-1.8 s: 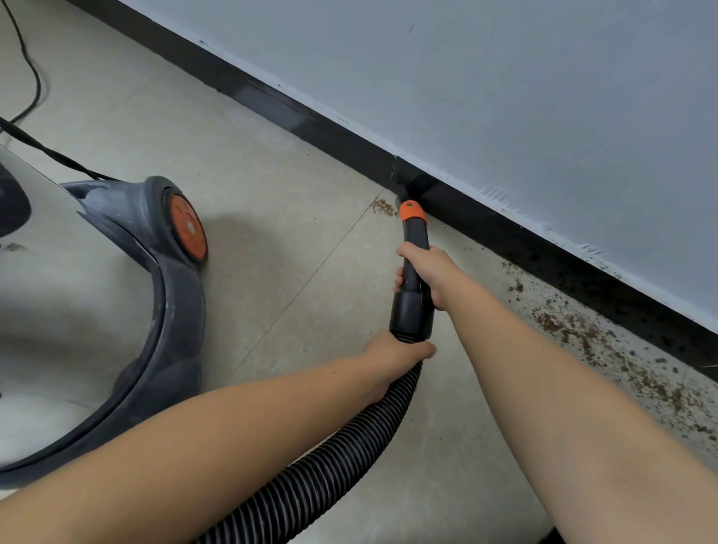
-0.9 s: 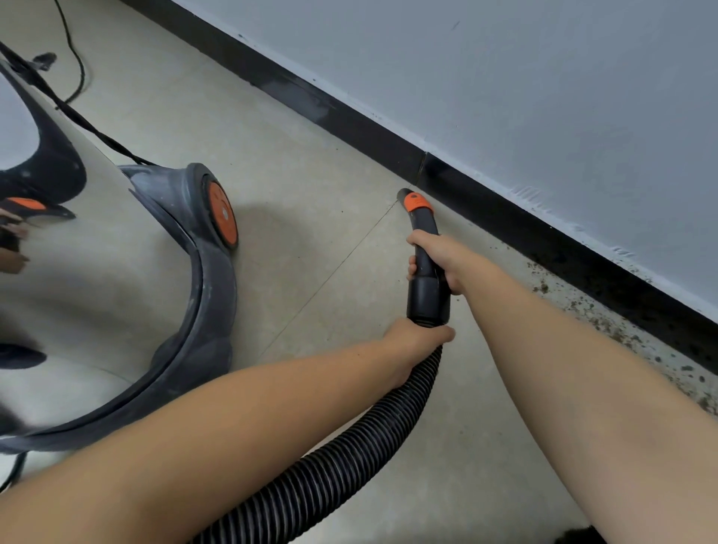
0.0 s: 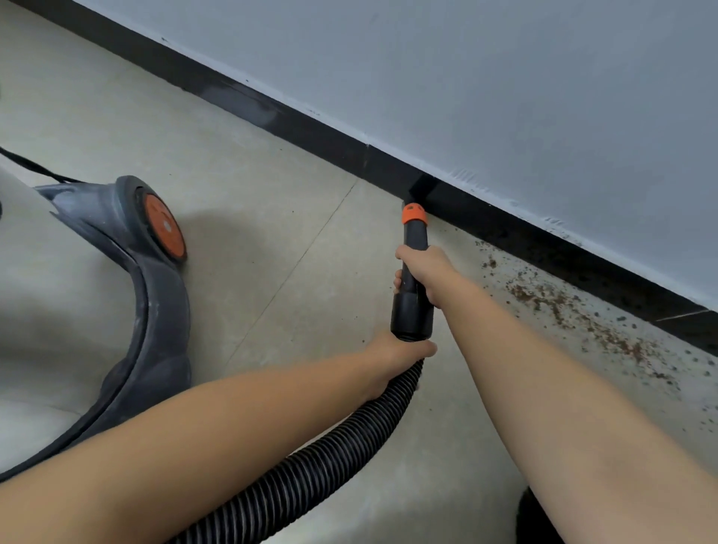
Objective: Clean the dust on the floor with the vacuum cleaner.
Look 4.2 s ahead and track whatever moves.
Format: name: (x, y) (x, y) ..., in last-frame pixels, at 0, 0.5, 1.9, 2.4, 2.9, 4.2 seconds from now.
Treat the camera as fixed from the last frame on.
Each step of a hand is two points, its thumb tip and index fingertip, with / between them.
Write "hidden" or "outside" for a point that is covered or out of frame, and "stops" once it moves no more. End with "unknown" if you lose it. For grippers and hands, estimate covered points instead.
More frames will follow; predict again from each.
black ribbed vacuum hose with orange-collared nozzle: (412, 314) (448, 346) (445, 446) (466, 471) (477, 481) (519, 447)
left hand: (435, 352)/(423, 352) (470, 387)/(457, 388) (488, 514)/(467, 516) unknown
right hand: (395, 258)/(402, 259) (438, 285)/(444, 285) (404, 371)/(413, 369) (406, 407)/(414, 403) (443, 391)/(450, 396) (492, 364)/(499, 369)

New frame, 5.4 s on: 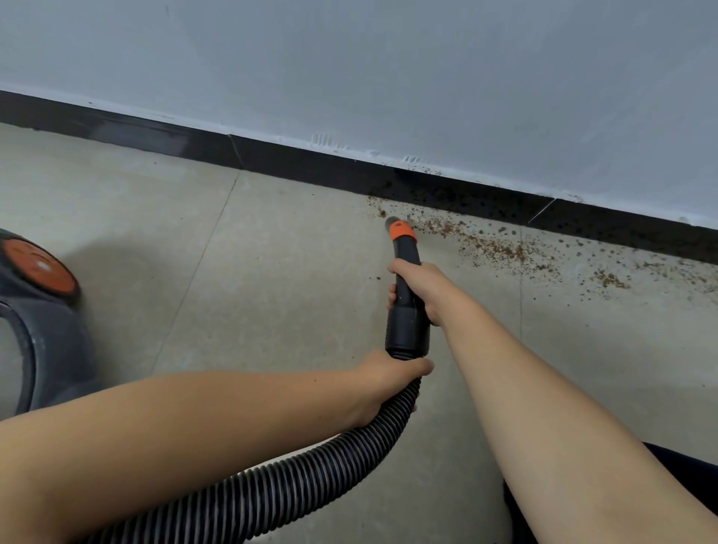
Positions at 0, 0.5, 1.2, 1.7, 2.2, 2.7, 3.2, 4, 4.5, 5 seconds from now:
black ribbed vacuum hose with orange-collared nozzle: (407, 329) (438, 322) (432, 321) (429, 306) (397, 298) (406, 321) (443, 418) (497, 390) (518, 397) (572, 424)
left hand: (433, 366)/(420, 370) (462, 358)/(449, 362) (451, 357)/(438, 358) (448, 341)/(436, 346) (419, 328)/(410, 332) (436, 351)/(426, 354) (477, 472)/(460, 477) (528, 440)/(512, 438) (552, 441)/(534, 438) (601, 478)/(583, 472)
right hand: (385, 272)/(392, 276) (415, 265)/(420, 272) (423, 266)/(428, 269) (413, 253)/(419, 258) (373, 245)/(381, 247) (367, 269)/(375, 268) (404, 346)/(414, 345) (473, 324)/(478, 327) (498, 329)/(505, 328) (554, 354)/(560, 358)

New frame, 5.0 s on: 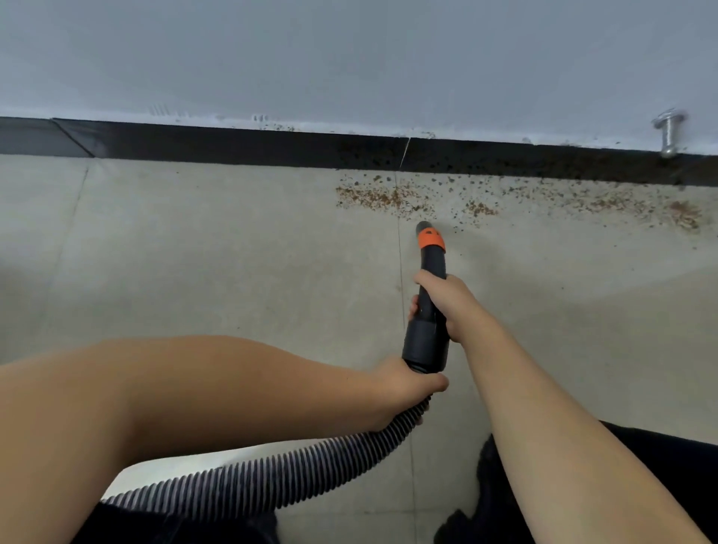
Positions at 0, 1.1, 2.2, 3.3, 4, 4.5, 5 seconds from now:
black ribbed vacuum hose with orange-collared nozzle: (425, 343) (411, 313) (439, 285) (421, 263) (454, 270) (414, 279) (397, 280)
left hand: (445, 383)/(432, 381) (437, 345)/(426, 344) (458, 315)/(444, 316) (444, 287)/(434, 296) (480, 302)/(465, 302) (444, 301)/(430, 314) (426, 307)/(415, 313)
right hand: (411, 284)/(417, 287) (383, 258)/(388, 261) (425, 235)/(431, 238) (387, 216)/(392, 218) (421, 226)/(426, 229) (372, 237)/(379, 240) (360, 235)/(367, 237)

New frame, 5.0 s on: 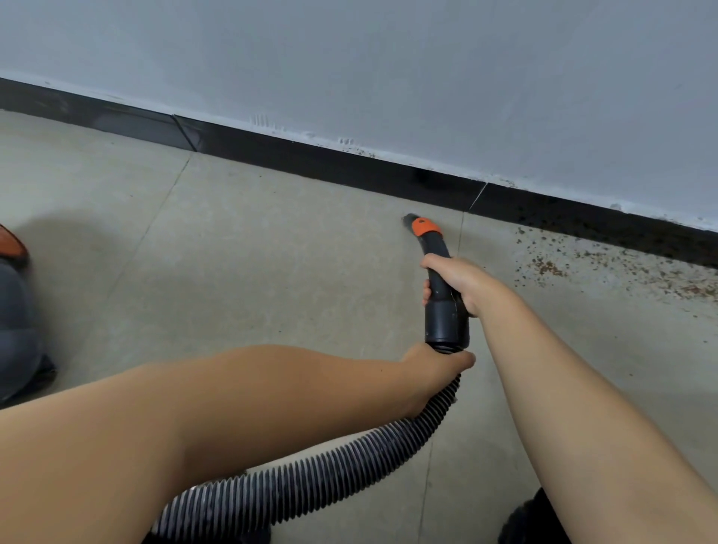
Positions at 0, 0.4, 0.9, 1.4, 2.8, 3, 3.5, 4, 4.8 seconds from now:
black ribbed vacuum hose with orange-collared nozzle: (447, 323) (443, 312) (425, 298) (443, 369) (538, 462) (526, 448) (551, 408) (588, 404) (584, 377)
left hand: (473, 359)/(460, 364) (471, 348)/(457, 349) (447, 329)/(435, 332) (461, 411)/(450, 412) (565, 526)/(543, 520) (550, 508)/(532, 503) (569, 459)/(549, 453) (615, 455)/(593, 448) (611, 424)/(591, 420)
right hand: (417, 269)/(424, 273) (409, 260)/(416, 264) (403, 247)/(411, 250) (431, 306)/(435, 308) (524, 383)/(528, 385) (514, 372)/(517, 375) (540, 340)/(545, 345) (579, 339)/(585, 343) (570, 314)/(573, 318)

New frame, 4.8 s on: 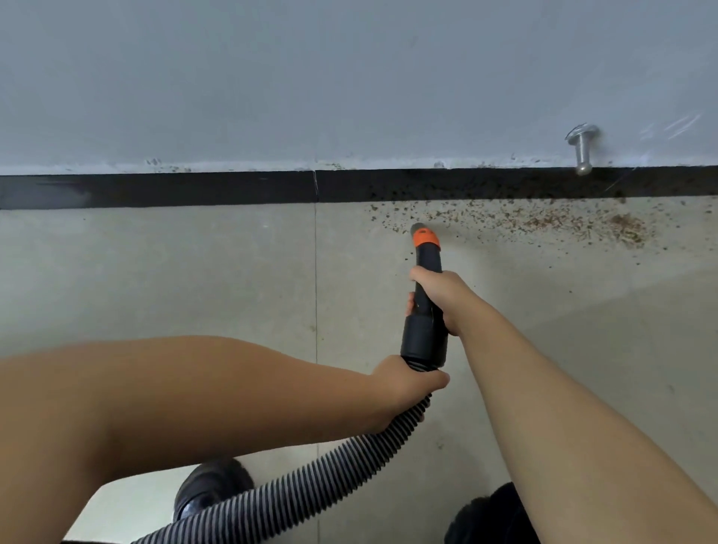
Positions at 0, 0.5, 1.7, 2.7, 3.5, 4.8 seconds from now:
black ribbed vacuum hose with orange-collared nozzle: (424, 340) (408, 345) (429, 407) (454, 389) (469, 343) (394, 330)
left hand: (445, 379)/(432, 380) (422, 391)/(405, 390) (443, 461)/(428, 458) (459, 439)/(444, 431) (481, 388)/(465, 385) (417, 371)/(405, 373)
right hand: (407, 282)/(412, 284) (404, 286)/(412, 291) (417, 334)/(423, 340) (457, 325)/(463, 333) (462, 285)/(469, 291) (369, 274)/(376, 277)

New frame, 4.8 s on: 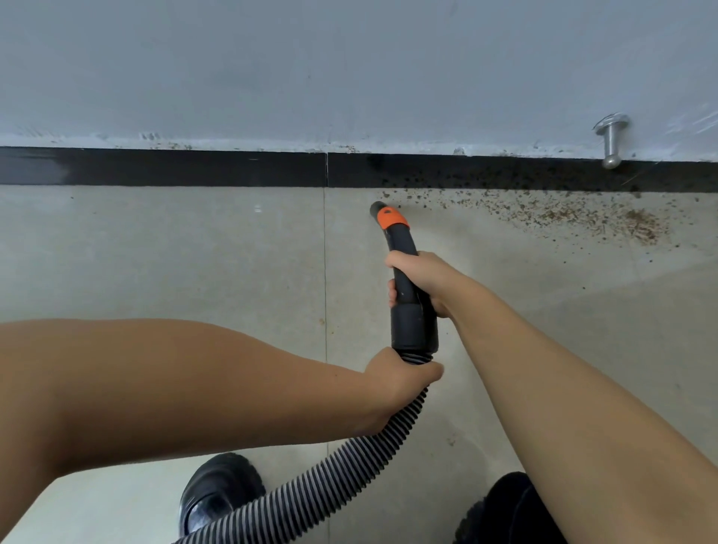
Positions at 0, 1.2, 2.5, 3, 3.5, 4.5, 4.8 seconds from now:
black ribbed vacuum hose with orange-collared nozzle: (414, 328) (458, 293) (445, 351) (415, 315) (438, 304) (537, 332) (541, 312)
left hand: (440, 372)/(426, 373) (483, 332)/(469, 333) unknown
right hand: (386, 267)/(393, 270) (429, 238)/(434, 243) (399, 291)/(408, 293) (391, 255)/(398, 256) (429, 244)/(437, 247) (516, 271)/(519, 276) (518, 253)/(516, 260)

